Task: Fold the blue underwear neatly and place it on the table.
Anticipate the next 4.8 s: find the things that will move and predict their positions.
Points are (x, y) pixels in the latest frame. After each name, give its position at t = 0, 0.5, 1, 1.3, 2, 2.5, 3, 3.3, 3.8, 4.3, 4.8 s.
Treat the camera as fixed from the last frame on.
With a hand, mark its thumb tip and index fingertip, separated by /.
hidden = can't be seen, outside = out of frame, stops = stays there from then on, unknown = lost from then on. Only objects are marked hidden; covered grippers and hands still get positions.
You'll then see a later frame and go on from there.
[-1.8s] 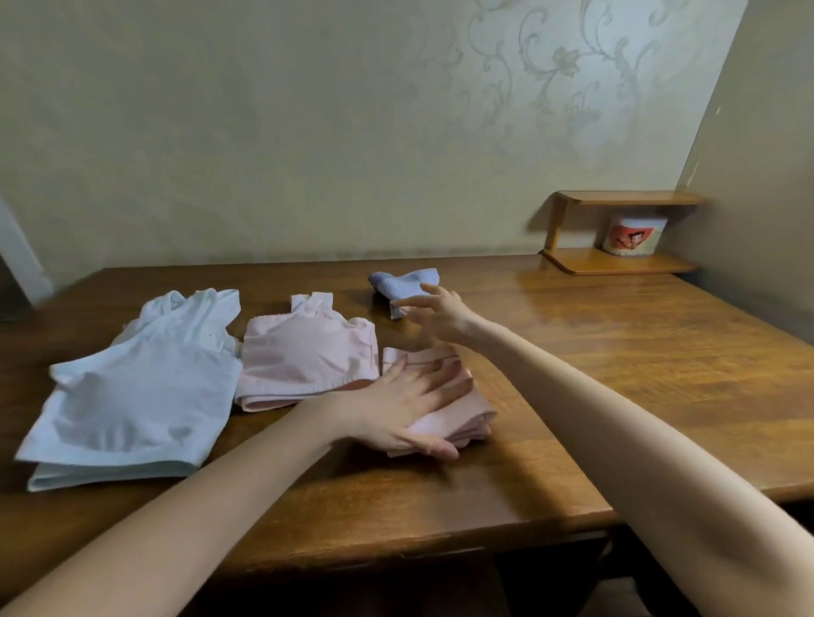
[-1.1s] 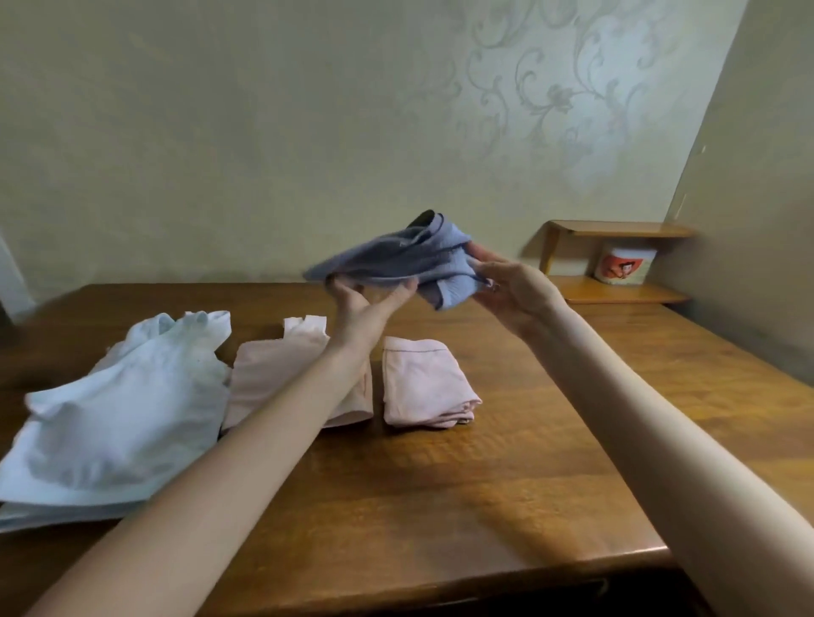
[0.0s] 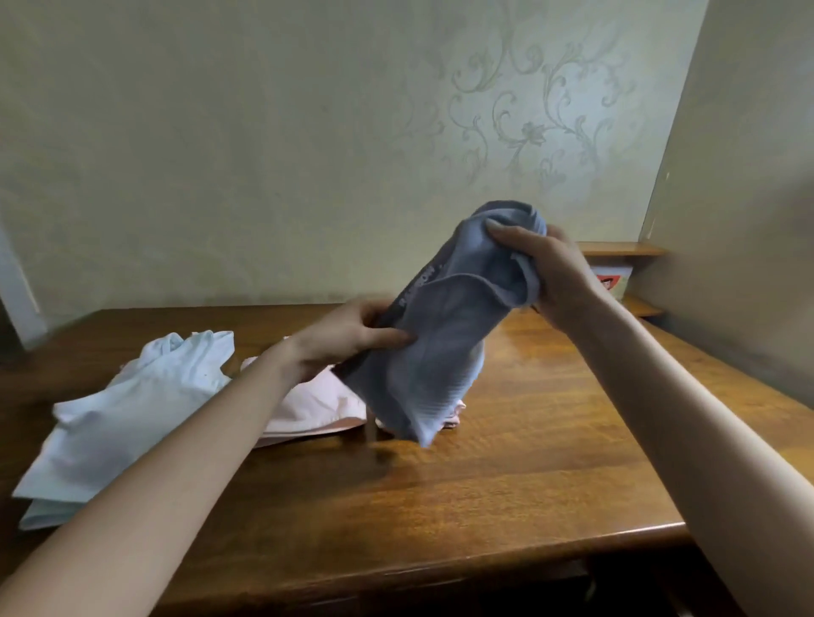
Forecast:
blue ribbed underwear: (439, 324) (424, 379) (418, 465) (413, 445) (395, 441) (441, 441) (453, 432) (450, 431) (453, 429) (452, 427) (417, 410)
left hand: (418, 340)/(425, 321) (314, 332)/(337, 307) (397, 455)/(390, 436) (391, 594)/(407, 524) (327, 427)/(305, 406) (404, 401)/(414, 394) (441, 494)/(461, 420) (404, 416)/(410, 392) (413, 452)/(430, 445) (452, 473)/(442, 463) (398, 390)/(387, 385)
right hand: (487, 228)/(479, 226) (545, 306)/(519, 297) (456, 427)/(462, 402) outside/(413, 514) (409, 394)/(410, 390) (456, 372)/(444, 365) (490, 423)/(504, 425) (491, 419)/(491, 407) (472, 404)/(484, 402) (481, 435)/(486, 396) (392, 460)/(387, 427)

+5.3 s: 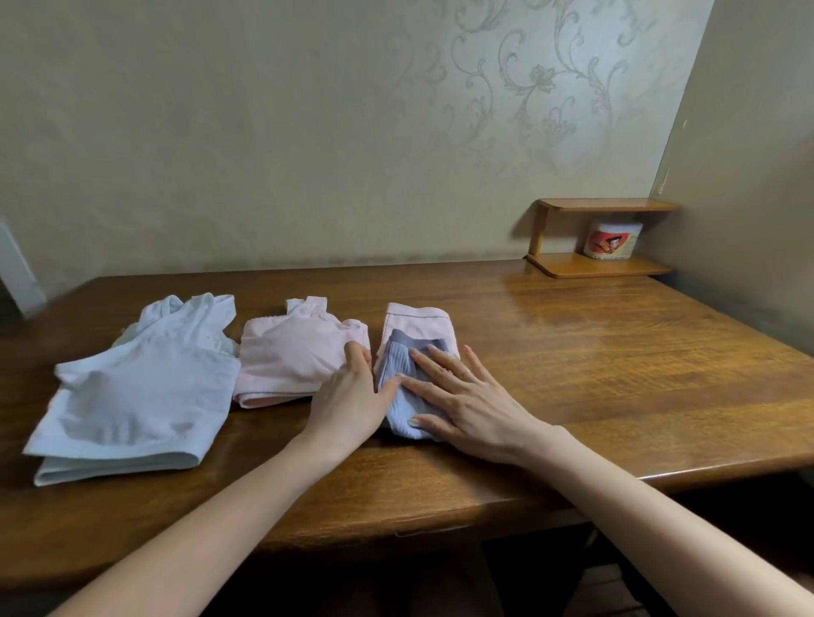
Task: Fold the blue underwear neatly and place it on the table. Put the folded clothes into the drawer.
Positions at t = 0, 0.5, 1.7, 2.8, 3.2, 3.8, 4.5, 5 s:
blue ribbed underwear: (411, 382) (424, 351) (415, 331) (428, 337) (428, 337) (428, 337) hidden hidden
pink bra: (296, 355) (296, 355) (296, 355) (315, 337) (589, 342) outside outside outside
pale blue bra: (140, 394) (140, 394) (140, 394) (171, 373) (444, 357) outside outside outside
left hand: (397, 370)/(371, 351) (390, 357)/(413, 348) (292, 325)/(267, 316) (182, 305)/(199, 284) (467, 271)/(445, 232) outside outside outside
right hand: (414, 417)/(398, 369) (435, 324)/(429, 343) (414, 313)/(440, 279) (305, 289)/(317, 287) (593, 276)/(594, 263) outside outside outside

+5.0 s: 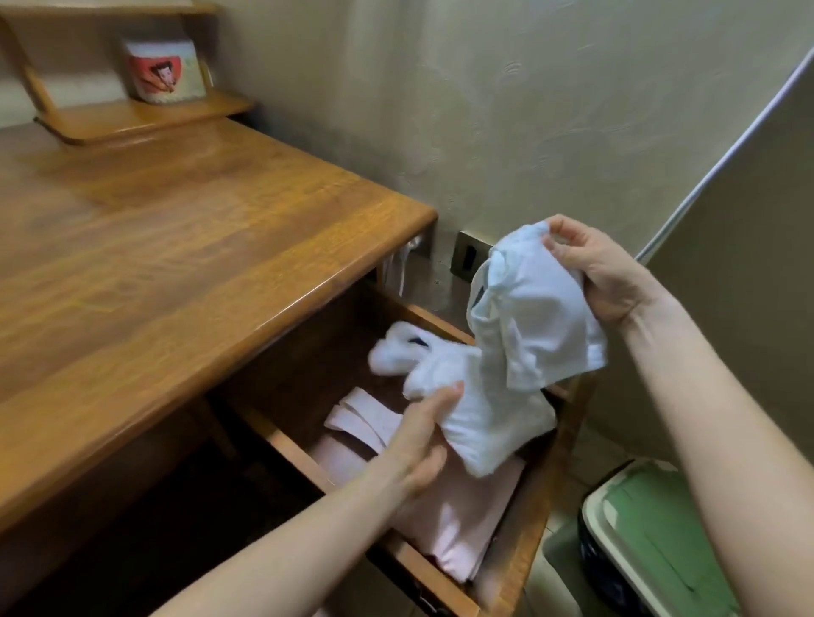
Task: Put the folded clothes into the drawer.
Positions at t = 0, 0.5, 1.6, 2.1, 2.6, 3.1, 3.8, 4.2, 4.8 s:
pale blue bra: (541, 312) (477, 332) (418, 347) (485, 413) (501, 422) (496, 408) (492, 443) (372, 402) (372, 402)
white dotted bra: (483, 413) (503, 432) (440, 478) stops
left hand: (467, 392)/(474, 392) (471, 439)/(484, 426) (388, 323)/(396, 328) (459, 401)/(455, 402) (465, 402)/(464, 401) (461, 379)/(462, 391) (454, 428)/(435, 407) (16, 96)/(6, 85) outside
right hand: (550, 240)/(537, 235) (478, 268)/(480, 264) (429, 312)/(427, 308) (485, 342)/(478, 335) (456, 384)/(463, 382) (463, 362)/(463, 365) (463, 456)/(444, 412) (89, 195)/(73, 169) outside

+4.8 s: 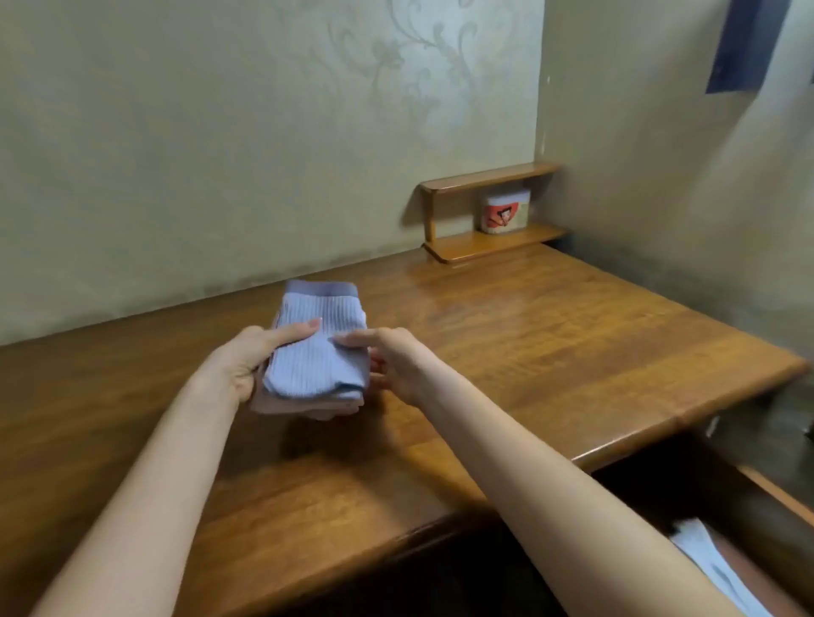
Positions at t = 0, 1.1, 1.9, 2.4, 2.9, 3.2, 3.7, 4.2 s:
blue ribbed underwear: (318, 343) (691, 545) (681, 590) (656, 584) (664, 594) stops
folded pink underwear stack: (309, 403) (671, 610) outside outside outside stops
pale blue bra: (712, 562) (712, 562) (712, 562) outside outside outside outside outside
left hand: (324, 326)/(315, 342) (648, 490)/(608, 449) (669, 604)/(621, 499) outside/(607, 556) (704, 583)/(683, 562) (696, 594)/(710, 579) (686, 567)/(677, 557) (771, 586)/(745, 578)
right hand: (328, 343)/(344, 344) (656, 525)/(650, 538) (626, 529)/(623, 517) (714, 499)/(704, 498) (739, 596)/(719, 576) outside outside outside

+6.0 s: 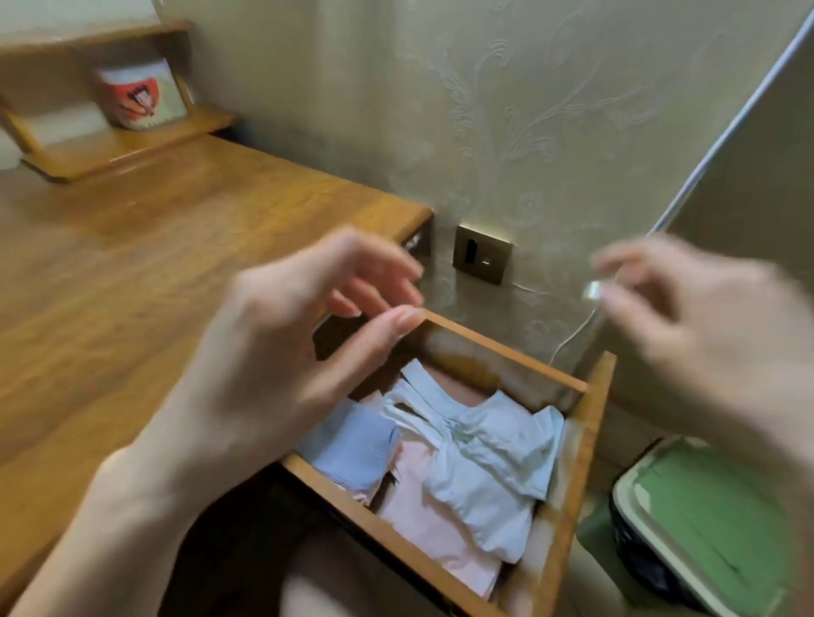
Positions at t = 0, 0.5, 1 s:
wooden drawer: (445, 464) (380, 418) (323, 411)
left hand: (422, 316)/(420, 277) (327, 310)/(325, 309) (268, 317)/(301, 303)
right hand: (577, 288)/(583, 279) (464, 356)/(482, 363) (373, 348)/(374, 318)

